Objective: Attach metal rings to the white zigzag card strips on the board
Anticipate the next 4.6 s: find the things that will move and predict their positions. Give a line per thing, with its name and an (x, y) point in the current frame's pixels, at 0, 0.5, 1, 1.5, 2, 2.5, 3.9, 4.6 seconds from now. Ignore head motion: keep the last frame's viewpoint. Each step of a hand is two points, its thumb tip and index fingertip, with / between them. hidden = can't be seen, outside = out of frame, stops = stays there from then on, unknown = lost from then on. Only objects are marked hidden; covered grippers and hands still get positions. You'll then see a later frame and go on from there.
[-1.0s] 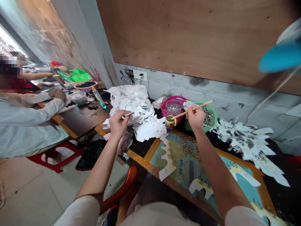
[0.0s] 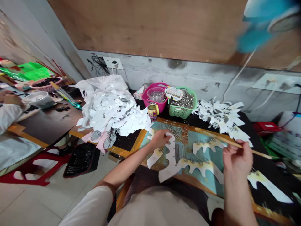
wooden glue brush: (234, 144) (215, 152) (204, 154) (202, 149) (203, 151) (206, 153) (201, 156) (201, 157)
white zigzag card strip: (171, 157) (173, 153) (171, 150) (171, 148) (170, 150) (170, 150) (166, 145) (167, 145)
left hand: (171, 136)/(171, 137) (171, 142)/(171, 136) (170, 170)/(172, 168) (171, 171)/(172, 168) (153, 164)/(156, 160) (144, 165)/(150, 158) (164, 163)/(167, 149) (164, 168)/(167, 166)
right hand: (247, 143)/(238, 143) (213, 149)/(209, 148) (196, 151)/(193, 151) (198, 146)/(195, 149) (197, 149)/(195, 151) (200, 150)/(198, 151) (197, 154)/(194, 155) (197, 153)/(195, 156)

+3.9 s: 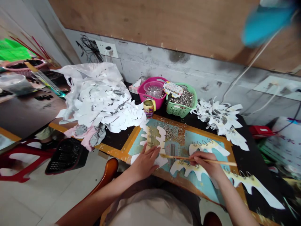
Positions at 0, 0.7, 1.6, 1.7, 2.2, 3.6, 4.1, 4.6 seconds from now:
wooden glue brush: (198, 160) (199, 160) (155, 92) (160, 92) (192, 131) (198, 164) (200, 167) (204, 173)
white zigzag card strip: (162, 146) (162, 146) (162, 153) (162, 153) (163, 152) (162, 152) (163, 154) (164, 155)
left hand: (157, 164)/(162, 149) (157, 170)/(161, 168) (153, 177)/(157, 174) (153, 176)/(157, 174) (153, 175)/(157, 174) (154, 169)/(158, 162) (154, 171)/(161, 158) (153, 172)/(160, 161)
right hand: (195, 157)/(192, 158) (195, 156)/(192, 159) (151, 93)/(154, 98) (155, 89)/(157, 95) (195, 126)/(192, 126) (194, 160)/(192, 162) (196, 165)/(195, 166) (201, 168)/(199, 169)

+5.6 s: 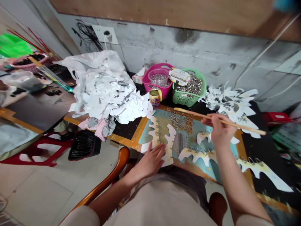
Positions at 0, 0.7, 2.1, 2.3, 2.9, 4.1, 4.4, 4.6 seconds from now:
wooden glue brush: (219, 121) (185, 81) (204, 152) (203, 155) (209, 152) (207, 157) (208, 158) (209, 154)
left hand: (162, 161)/(167, 152) (165, 155)/(168, 148) (166, 135)/(171, 129) stops
right hand: (212, 116)/(209, 116) (178, 79)/(179, 85) (200, 149)/(196, 147) (200, 154)/(197, 153) (206, 148)/(202, 147) (205, 159)/(200, 156) (206, 159)/(201, 156) (207, 157)/(202, 153)

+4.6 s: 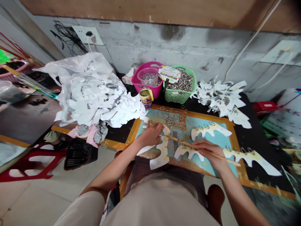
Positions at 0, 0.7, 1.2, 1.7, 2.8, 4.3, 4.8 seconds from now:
wooden glue brush: (202, 150) (209, 161) (202, 150) (206, 139) (178, 79) (202, 132) (201, 133)
right hand: (200, 153)/(196, 150) (216, 164)/(208, 161) (201, 147)/(198, 146) (202, 139)/(201, 137) (174, 76)/(172, 82) (200, 128)/(199, 130) (199, 129)/(197, 131)

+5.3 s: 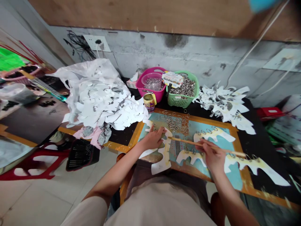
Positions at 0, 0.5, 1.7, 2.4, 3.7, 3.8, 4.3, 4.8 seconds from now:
wooden glue brush: (208, 147) (189, 172) (206, 153) (209, 152) (216, 158) (218, 154) (217, 149) (224, 153)
white zigzag card strip: (166, 151) (167, 151) (167, 152) (168, 153) (168, 155) (167, 157) (170, 161) (170, 161)
left hand: (161, 140)/(166, 131) (161, 140)/(166, 131) (161, 140)/(166, 131) (161, 140)/(166, 131) (161, 141)/(168, 133) (161, 141)/(168, 133) (162, 131)/(167, 126) (161, 120)/(163, 118)
right hand: (202, 145)/(200, 142) (187, 171)/(185, 164) (202, 151)/(199, 149) (202, 150)/(199, 149) (223, 157)/(219, 154) (224, 154)/(221, 150) (220, 147)/(217, 144) (226, 152)/(224, 149)

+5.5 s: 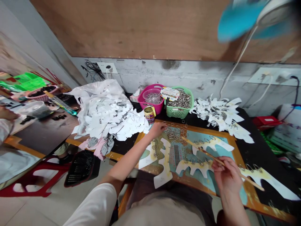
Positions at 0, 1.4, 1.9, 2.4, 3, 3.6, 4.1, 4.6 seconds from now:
left hand: (165, 128)/(167, 127) (176, 165)/(179, 165) (173, 165)/(178, 169) (177, 163)/(180, 163) (159, 128)/(159, 125) (157, 129)/(160, 125) (159, 132)/(161, 127) (169, 162)/(170, 159)
right hand: (225, 162)/(222, 160) (226, 165)/(224, 163) (228, 167)/(226, 164) (227, 166)/(225, 164) (229, 167)/(226, 165) (226, 166)/(224, 164) stops

